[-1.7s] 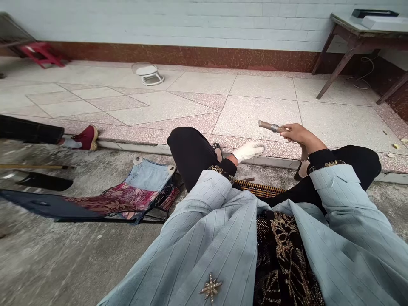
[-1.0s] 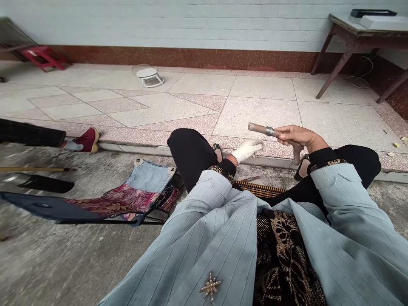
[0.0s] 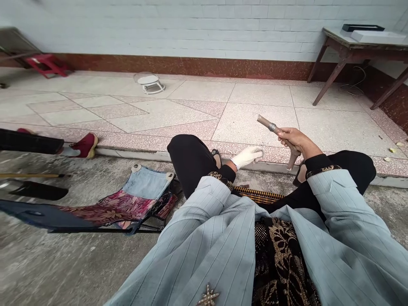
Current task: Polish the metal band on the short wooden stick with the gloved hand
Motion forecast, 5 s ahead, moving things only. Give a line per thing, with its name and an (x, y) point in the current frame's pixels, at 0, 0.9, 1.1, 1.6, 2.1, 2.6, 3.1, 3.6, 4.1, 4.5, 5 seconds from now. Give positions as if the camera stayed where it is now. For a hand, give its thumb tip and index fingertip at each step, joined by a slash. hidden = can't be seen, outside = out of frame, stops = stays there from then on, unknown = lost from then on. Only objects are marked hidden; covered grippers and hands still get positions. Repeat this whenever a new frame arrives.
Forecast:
short wooden stick with metal band: (279, 132) (274, 156) (278, 133) (274, 158) (281, 131) (276, 145) (276, 137) (276, 139) (276, 136) (279, 134) hidden
right hand: (276, 135)/(273, 133) (280, 160)/(268, 157) (279, 138)/(273, 135) (278, 162)/(273, 160) (279, 135)/(275, 130) (277, 150)/(274, 145) (278, 144)/(268, 137) (277, 144)/(273, 139) (277, 143)/(269, 137) (277, 139)/(275, 134) unknown

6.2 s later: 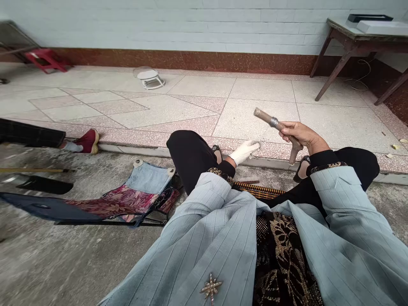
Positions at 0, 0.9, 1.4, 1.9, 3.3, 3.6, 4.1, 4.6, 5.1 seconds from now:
short wooden stick with metal band: (280, 127) (276, 137) (279, 133) (275, 161) (275, 135) (279, 133) (276, 142) (280, 135) (275, 143)
left hand: (263, 144)/(264, 150) (264, 147)/(265, 151) (265, 153)/(265, 157) (263, 152)/(263, 154) (266, 151)/(265, 155) (267, 154)/(267, 159) (264, 148)/(264, 153) (266, 154)/(265, 159) unknown
right hand: (281, 134)/(273, 128) (279, 145)/(269, 140) (279, 139)/(275, 133) (282, 164)/(272, 162) (277, 141)/(270, 138) (278, 138)/(278, 135) (280, 150)/(271, 149) (280, 141)/(279, 138) (279, 150)/(270, 148)

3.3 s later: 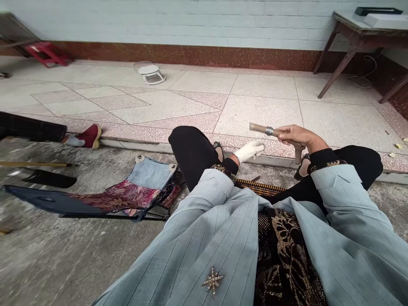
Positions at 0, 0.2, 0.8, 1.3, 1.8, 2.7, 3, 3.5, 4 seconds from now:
short wooden stick with metal band: (277, 133) (281, 131) (278, 139) (281, 132) (277, 141) (280, 128) (281, 135) (278, 147) (285, 132)
right hand: (278, 138)/(271, 135) (280, 135)/(279, 133) (282, 147)/(273, 146) (282, 138)/(280, 135) (280, 147)/(272, 145) (282, 135)/(275, 132) (282, 140)/(281, 137) (284, 154)/(273, 151) (284, 138)/(282, 135)

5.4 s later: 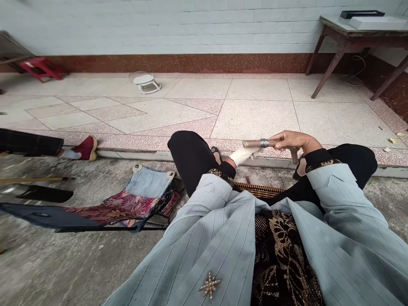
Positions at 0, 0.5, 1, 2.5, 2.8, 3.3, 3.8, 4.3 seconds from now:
short wooden stick with metal band: (272, 143) (273, 158) (269, 135) (275, 149) (283, 137) (281, 142) (278, 162) (277, 139)
left hand: (263, 149)/(262, 153) (262, 155)/(261, 158) (261, 149)/(262, 154) (265, 148)/(265, 152) (268, 156)/(269, 162) (269, 154)/(270, 159) (264, 151)/(265, 155) (264, 156)/(264, 162)
right hand: (275, 149)/(265, 145) (276, 162)/(271, 158) (269, 141)/(267, 136) (279, 154)/(269, 149) (284, 144)/(281, 140) (284, 150)/(275, 148) (284, 165)/(277, 164) (278, 143)/(274, 141)

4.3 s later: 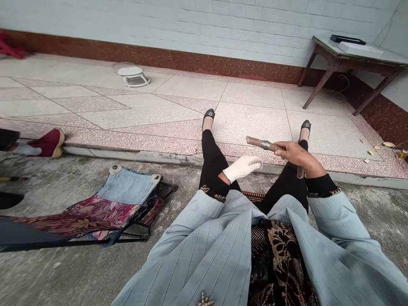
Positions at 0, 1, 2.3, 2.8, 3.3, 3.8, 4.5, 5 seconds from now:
short wooden stick with metal band: (273, 148) (271, 160) (278, 155) (277, 164) (282, 145) (280, 156) (282, 151) (287, 142)
left hand: (261, 165)/(260, 170) (259, 159)/(258, 162) (262, 158)/(262, 162) (260, 160)/(259, 164) (267, 161)/(266, 167) (265, 161)/(262, 162) (268, 165)/(267, 167) (268, 166)/(269, 171)
right hand: (275, 152)/(271, 150) (274, 164)/(271, 162) (281, 162)/(270, 156) (279, 168)/(275, 166) (282, 151)/(281, 152) (283, 162)/(281, 159) (283, 155)/(283, 152) (287, 149)/(280, 143)

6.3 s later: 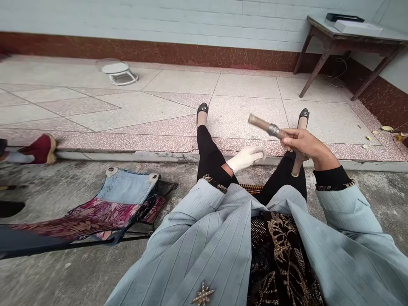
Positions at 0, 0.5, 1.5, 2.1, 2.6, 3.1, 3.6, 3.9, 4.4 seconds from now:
short wooden stick with metal band: (282, 134) (276, 164) (277, 139) (278, 139) (285, 131) (284, 136) (285, 140) (286, 133) (279, 156)
left hand: (263, 155)/(265, 160) (259, 152)/(259, 155) (263, 146)/(263, 152) (261, 150)/(259, 154) (263, 152)/(263, 158) (262, 154)/(262, 155) (263, 145)/(264, 149) (269, 156)/(270, 160) (263, 152)/(262, 154)
right hand: (281, 143)/(273, 137) (282, 167)/(272, 164) (277, 147)/(269, 144) (280, 146)/(277, 144) (285, 138)/(279, 137) (284, 140)/(281, 138) (286, 150)/(274, 141) (286, 141)/(279, 134) (284, 161)/(276, 158)

